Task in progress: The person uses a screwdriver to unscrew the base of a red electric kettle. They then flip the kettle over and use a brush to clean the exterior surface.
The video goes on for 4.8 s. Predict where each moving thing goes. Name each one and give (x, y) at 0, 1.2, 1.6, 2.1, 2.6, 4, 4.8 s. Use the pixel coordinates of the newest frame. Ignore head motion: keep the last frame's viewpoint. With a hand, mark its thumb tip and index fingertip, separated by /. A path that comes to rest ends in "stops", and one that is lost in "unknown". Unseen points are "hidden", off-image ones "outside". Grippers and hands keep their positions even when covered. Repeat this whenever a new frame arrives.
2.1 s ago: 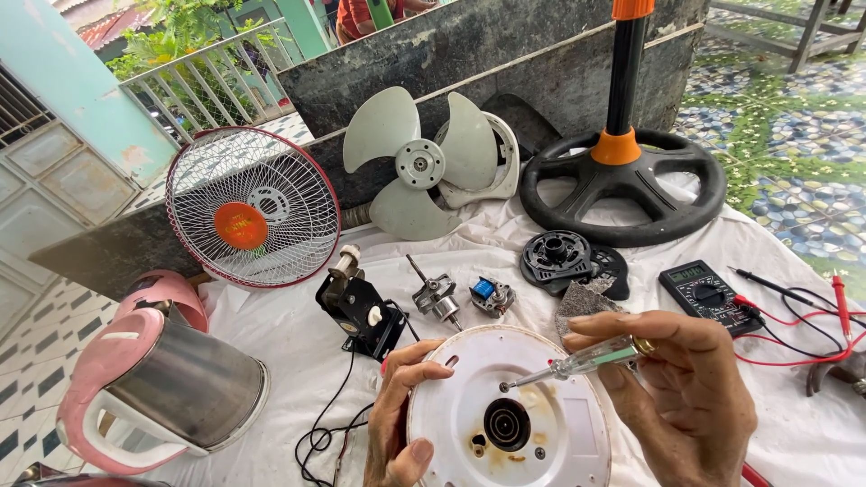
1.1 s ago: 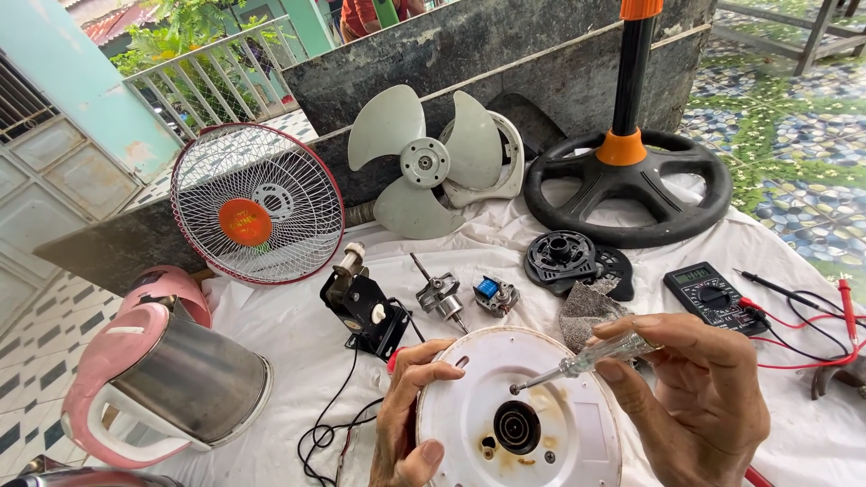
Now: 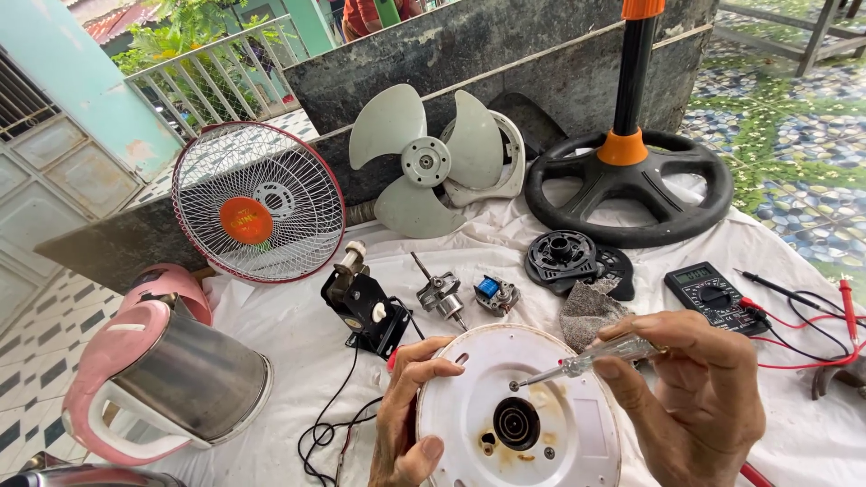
clear-handled tester screwdriver: (586, 361) (581, 358) (584, 360) (585, 365) (585, 368) (577, 380) (584, 380)
right hand: (602, 367)/(654, 338) (593, 366)/(628, 313) (597, 372)/(628, 322) (593, 377)/(627, 324) (595, 380)/(617, 328) (594, 396)/(619, 355) (574, 384)/(629, 359)

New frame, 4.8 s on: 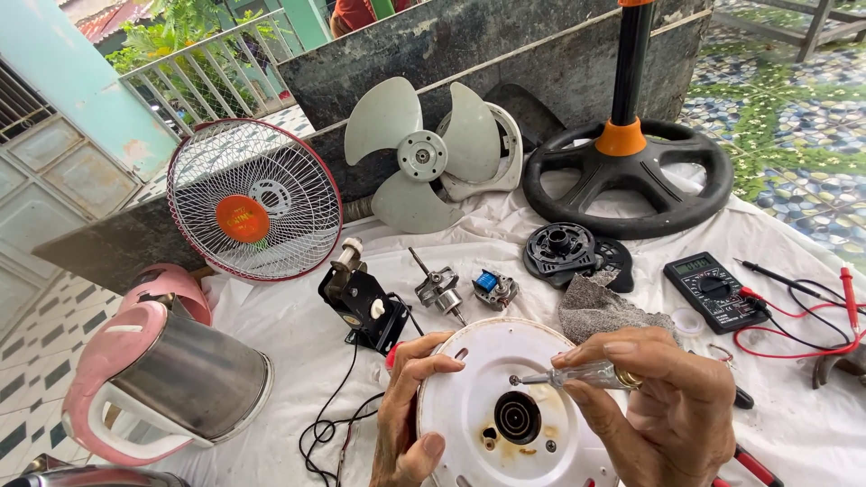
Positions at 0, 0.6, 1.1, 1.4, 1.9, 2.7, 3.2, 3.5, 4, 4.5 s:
clear-handled tester screwdriver: (579, 376) (583, 374) (589, 379) (588, 374) (592, 382) (607, 377) (592, 379) (598, 396) (592, 387) (593, 372)
right hand: (570, 380)/(624, 354) (627, 385)/(626, 354) (599, 384)/(649, 354) (601, 381)/(617, 340) (636, 388)/(617, 366) (617, 375)/(663, 349) (636, 396)/(617, 345) (625, 409)/(625, 370) (603, 391)/(622, 373) (595, 373)/(640, 343)

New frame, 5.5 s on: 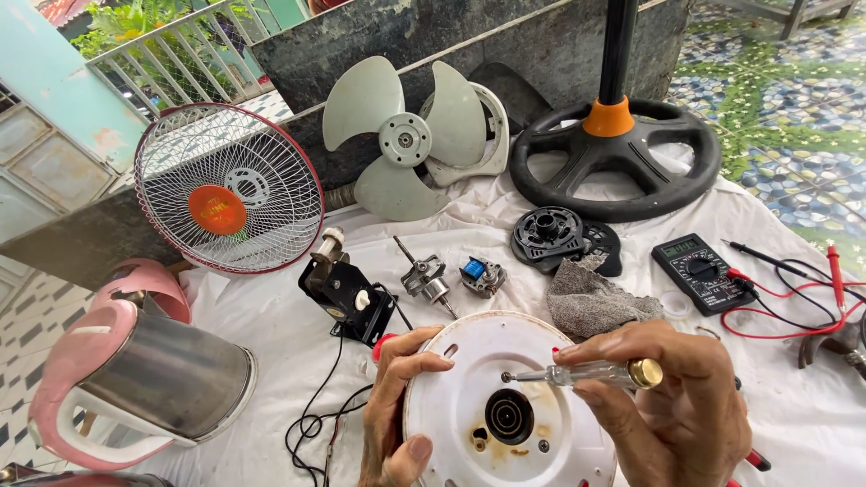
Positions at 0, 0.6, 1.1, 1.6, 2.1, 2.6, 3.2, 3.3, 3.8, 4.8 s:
clear-handled tester screwdriver: (583, 375) (589, 395) (585, 386) (585, 375) (588, 369) (576, 367) (581, 382) (575, 381) (579, 364) (577, 368)
right hand: (583, 381)/(628, 343) (612, 415)/(630, 387) (600, 396)/(643, 369) (598, 376)/(649, 352) (595, 353)/(661, 340) (614, 392)/(627, 340) (574, 388)/(617, 362) (567, 384)/(622, 357) (607, 380)/(611, 326) (595, 376)/(622, 332)

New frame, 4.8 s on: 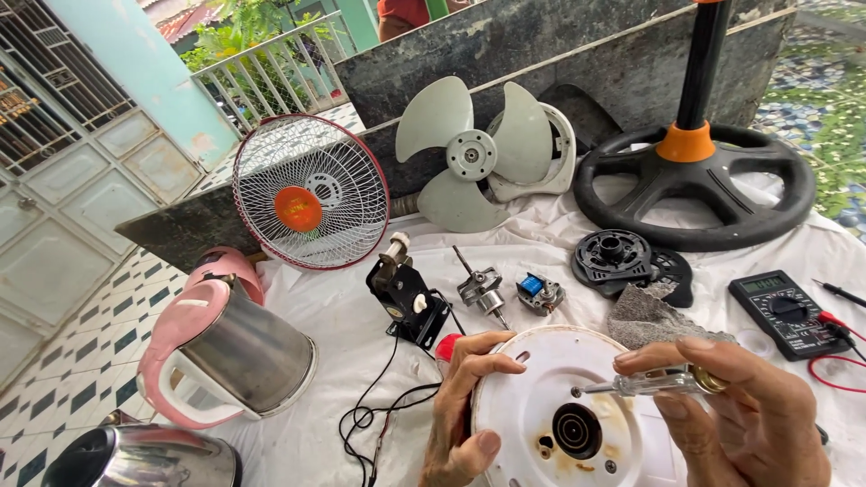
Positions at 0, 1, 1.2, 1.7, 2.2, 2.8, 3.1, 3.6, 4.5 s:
clear-handled tester screwdriver: (649, 383) (665, 375) (670, 379) (661, 382) (658, 386) (662, 392) (667, 381) (662, 381) (659, 391)
right hand: (669, 393)/(701, 352) (725, 382)/(719, 330) (725, 388)/(730, 350) (695, 387)/(730, 359) (683, 397)/(721, 364) (689, 399)/(739, 355) (703, 381)/(727, 343) (688, 390)/(707, 339) (652, 387)/(727, 369)

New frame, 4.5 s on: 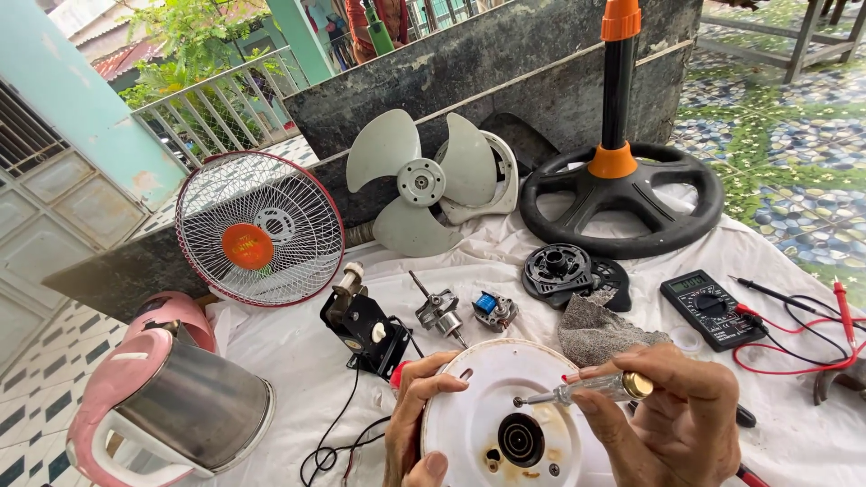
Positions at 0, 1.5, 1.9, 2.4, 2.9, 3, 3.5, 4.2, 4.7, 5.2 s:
clear-handled tester screwdriver: (583, 391) (580, 383) (582, 385) (579, 392) (584, 386) (589, 386) (594, 416) (598, 389) (591, 388) (581, 386)
right hand: (578, 388)/(636, 364) (592, 379)/(625, 350) (579, 398)/(643, 355) (609, 403)/(619, 368) (602, 387)/(646, 357) (610, 377)/(653, 349) (623, 419)/(654, 372) (623, 393)/(663, 359) (613, 389)/(651, 357) (604, 392)/(635, 359)

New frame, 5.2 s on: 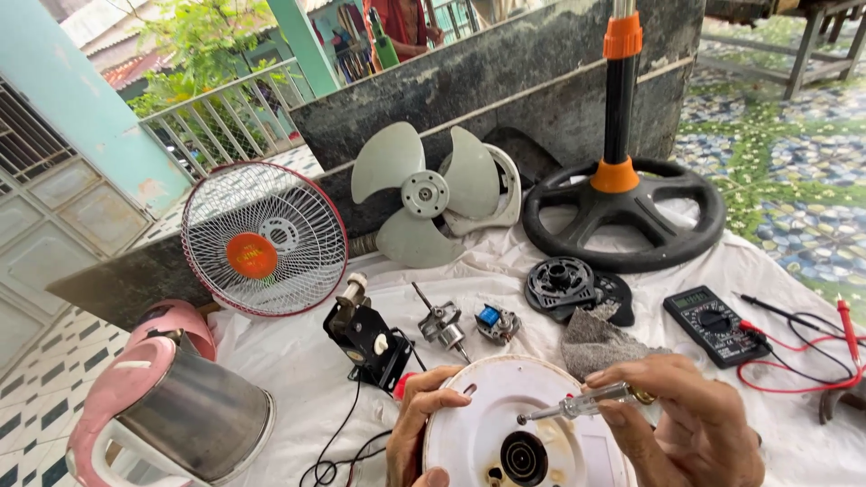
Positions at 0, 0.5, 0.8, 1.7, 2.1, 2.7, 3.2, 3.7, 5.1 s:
clear-handled tester screwdriver: (587, 403) (585, 400) (578, 397) (585, 426) (587, 426) (592, 411) (586, 423) (584, 412) (597, 443)
left hand: (443, 468)/(468, 405) (439, 465)/(467, 403) (435, 467)/(463, 404) (441, 479)/(472, 412) (446, 473)/(474, 411) (452, 478)/(480, 414) (449, 472)/(474, 410) (446, 466)/(470, 407) (429, 456)/(454, 398)
right hand: (610, 410)/(640, 376) (614, 400)/(627, 357) (620, 399)/(615, 346) (612, 437)/(611, 399) (596, 433)/(617, 385) (601, 426)/(633, 374) (619, 435)/(621, 403) (610, 417)/(631, 386) (608, 446)/(627, 398)

